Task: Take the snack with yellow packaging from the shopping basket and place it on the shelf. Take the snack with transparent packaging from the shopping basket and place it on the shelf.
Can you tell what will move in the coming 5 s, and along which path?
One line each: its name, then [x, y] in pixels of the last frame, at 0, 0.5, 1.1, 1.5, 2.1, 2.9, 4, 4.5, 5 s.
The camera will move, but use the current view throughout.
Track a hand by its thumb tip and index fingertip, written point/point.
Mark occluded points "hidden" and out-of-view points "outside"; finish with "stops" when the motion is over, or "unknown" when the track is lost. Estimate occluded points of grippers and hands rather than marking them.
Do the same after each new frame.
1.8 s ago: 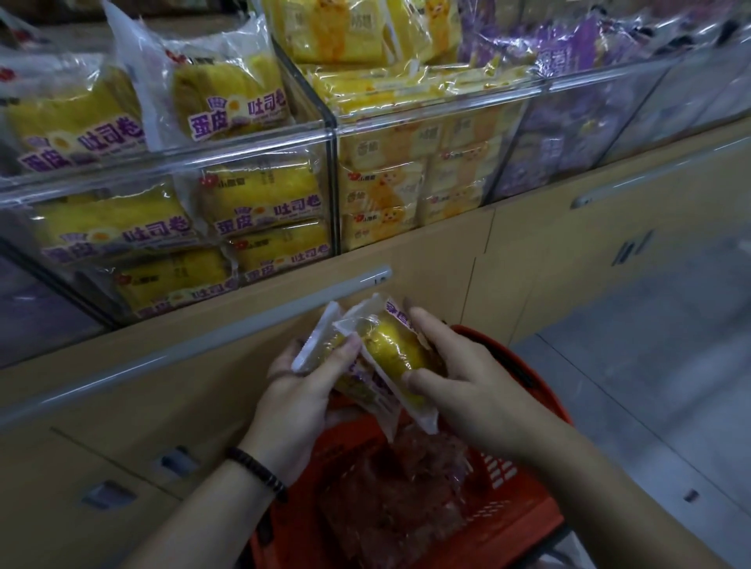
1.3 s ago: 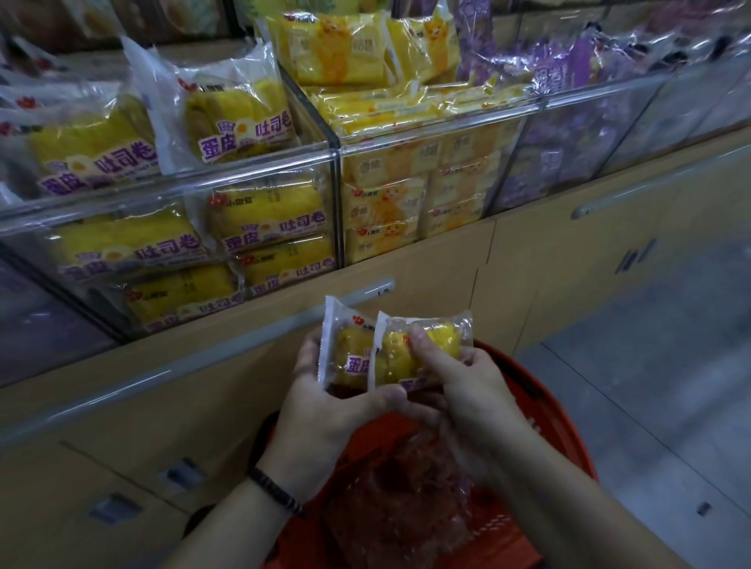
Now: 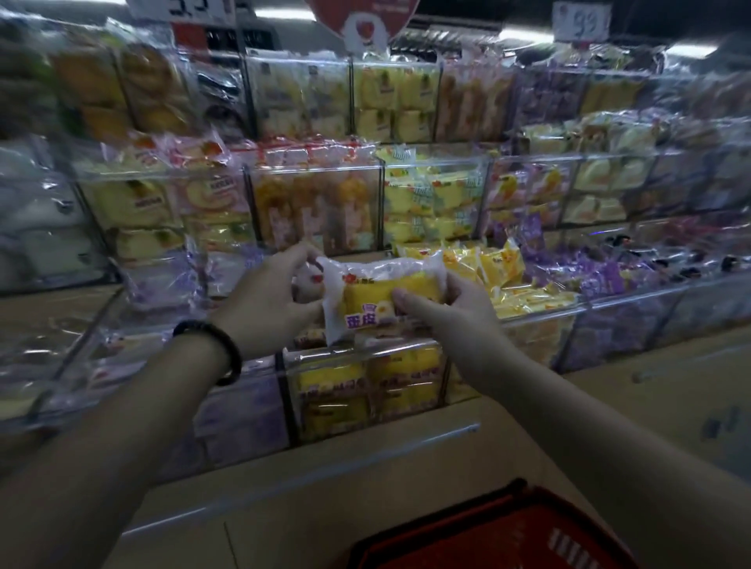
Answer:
yellow toast roll packet: [309, 283] [325, 314] [336, 317] [346, 312] [321, 325] stops
yellow toast roll packet: [385, 297] [399, 287] [394, 313] [397, 314] [408, 318] stops
clear snack packet with purple print: hidden hidden hidden hidden hidden hidden hidden outside [473, 568]
clear snack packet with purple print: hidden hidden hidden hidden hidden hidden outside [501, 551] [504, 513]
left hand: [331, 302]/[332, 274] [312, 317]/[329, 289] [368, 333]/[347, 312] [373, 332]/[349, 315] outside outside outside outside/[472, 518] outside/[470, 523]
right hand: [399, 298]/[402, 292] [409, 283]/[423, 261] [404, 309]/[395, 286] [415, 318]/[399, 298] [485, 519]/[482, 523] outside outside [493, 542]/[492, 553] [495, 492]/[519, 520]

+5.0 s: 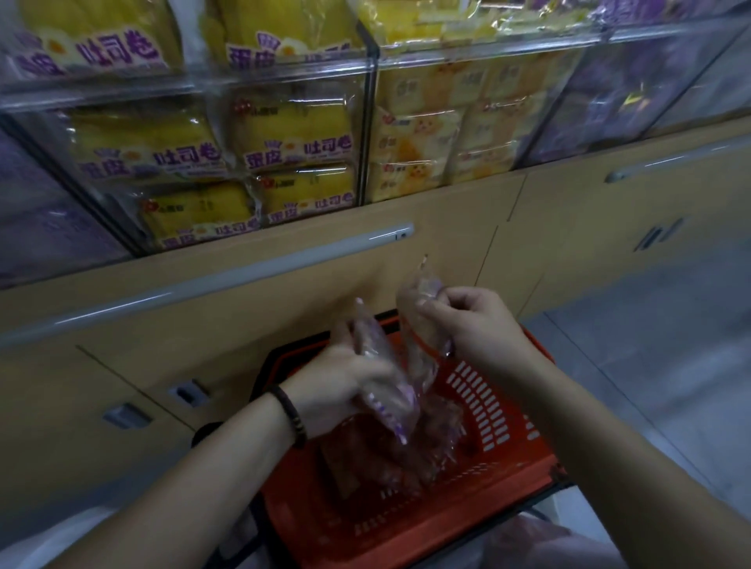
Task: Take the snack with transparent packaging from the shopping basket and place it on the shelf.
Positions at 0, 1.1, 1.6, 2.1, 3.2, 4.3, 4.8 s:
clear snack packet with purple print: [383, 373] [366, 360] [182, 472] outside outside outside outside
clear snack packet with purple print: [424, 323] [388, 317] [216, 433] hidden outside outside outside
left hand: [403, 383]/[386, 333] [379, 368]/[379, 304] [229, 440]/[257, 336] unknown
right hand: [417, 302]/[439, 330] [384, 339]/[406, 269] [239, 470]/[230, 367] unknown

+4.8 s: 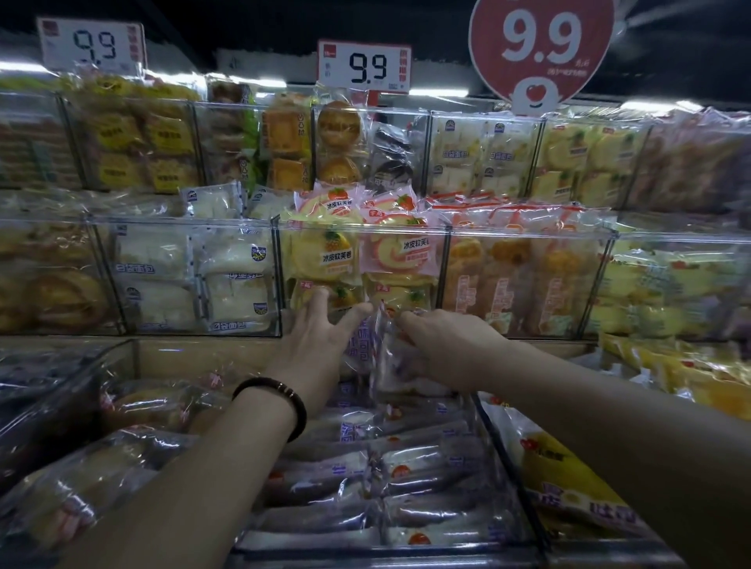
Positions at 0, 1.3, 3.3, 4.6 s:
clear snack packet with purple print: [356, 346] [336, 361] stops
clear snack packet with purple print: [405, 358] [422, 362] stops
left hand: [330, 356]/[366, 300] outside outside outside
right hand: [405, 363]/[409, 331] outside outside outside

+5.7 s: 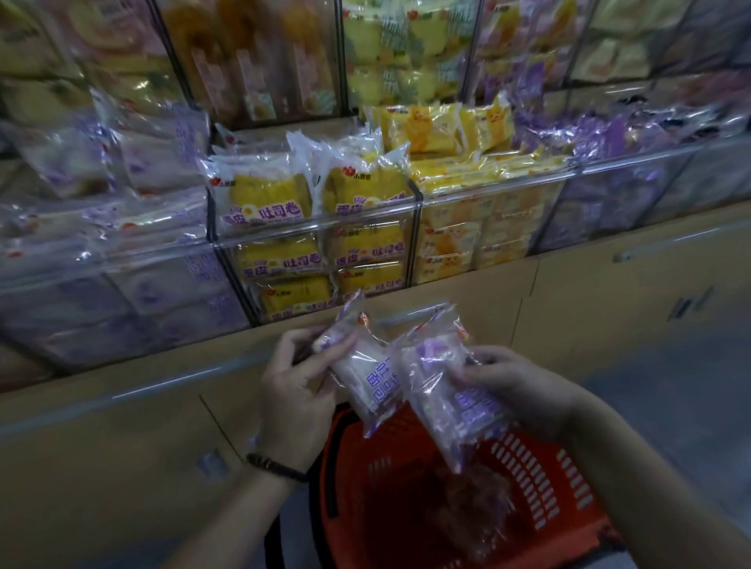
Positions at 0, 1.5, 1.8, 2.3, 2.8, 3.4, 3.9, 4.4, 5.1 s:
clear snack packet with purple print: [361, 370] [39, 138] [56, 152] [55, 152] hidden hidden hidden hidden hidden
clear snack packet with purple print: [448, 387] [78, 93] [113, 125] [134, 148] [146, 142] stops
left hand: [349, 365]/[350, 334] [26, 138]/outside [12, 161]/[15, 104] [57, 170]/[57, 129] [43, 120]/[47, 99] [381, 452]/[385, 454] [393, 455]/[387, 445] [398, 453]/[395, 439] [431, 472]/[433, 379]
right hand: [446, 376]/[431, 381] [89, 94]/[98, 59] [139, 115]/[108, 106] [157, 151]/[120, 123] [132, 104]/[127, 98] [417, 428]/[426, 441] [453, 472]/[451, 465] [458, 463]/[452, 469] [440, 390]/[440, 398]

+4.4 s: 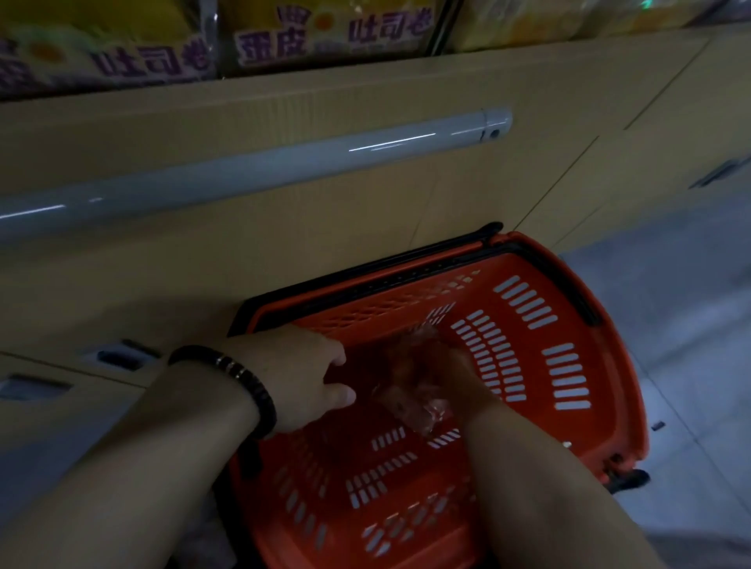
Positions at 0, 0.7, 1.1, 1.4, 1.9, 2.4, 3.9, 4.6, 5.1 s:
clear snack packet with purple print: hidden [443, 363] [445, 355] [372, 302] [478, 465] [432, 280] hidden hidden hidden
clear snack packet with purple print: hidden [515, 375] [545, 446] [568, 350] [542, 299] [567, 308] hidden hidden hidden
left hand: [362, 387]/[354, 351] [430, 449]/[448, 284] [417, 318]/[421, 294] [351, 268]/[376, 254] [503, 342]/[471, 274] [400, 295]/[377, 230] unknown
right hand: [422, 352]/[412, 356] [445, 293]/[443, 305] [498, 325]/[461, 337] [546, 301]/[540, 246] [580, 232]/[557, 181] [517, 366]/[544, 207] unknown

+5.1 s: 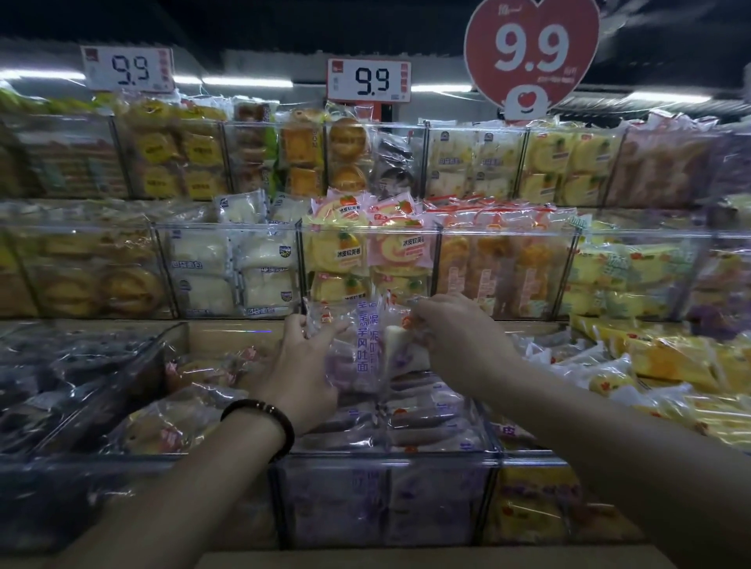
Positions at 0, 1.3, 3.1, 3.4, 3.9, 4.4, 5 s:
clear snack packet with purple print: [405, 340] [419, 330] stops
clear snack packet with purple print: hidden hidden outside outside outside outside [359, 348]
left hand: [328, 385]/[348, 323] [452, 443]/[452, 422] outside outside outside outside [329, 372]/[313, 332]
right hand: [433, 339]/[412, 319] [493, 487]/[492, 471] outside outside outside outside [386, 359]/[410, 362]

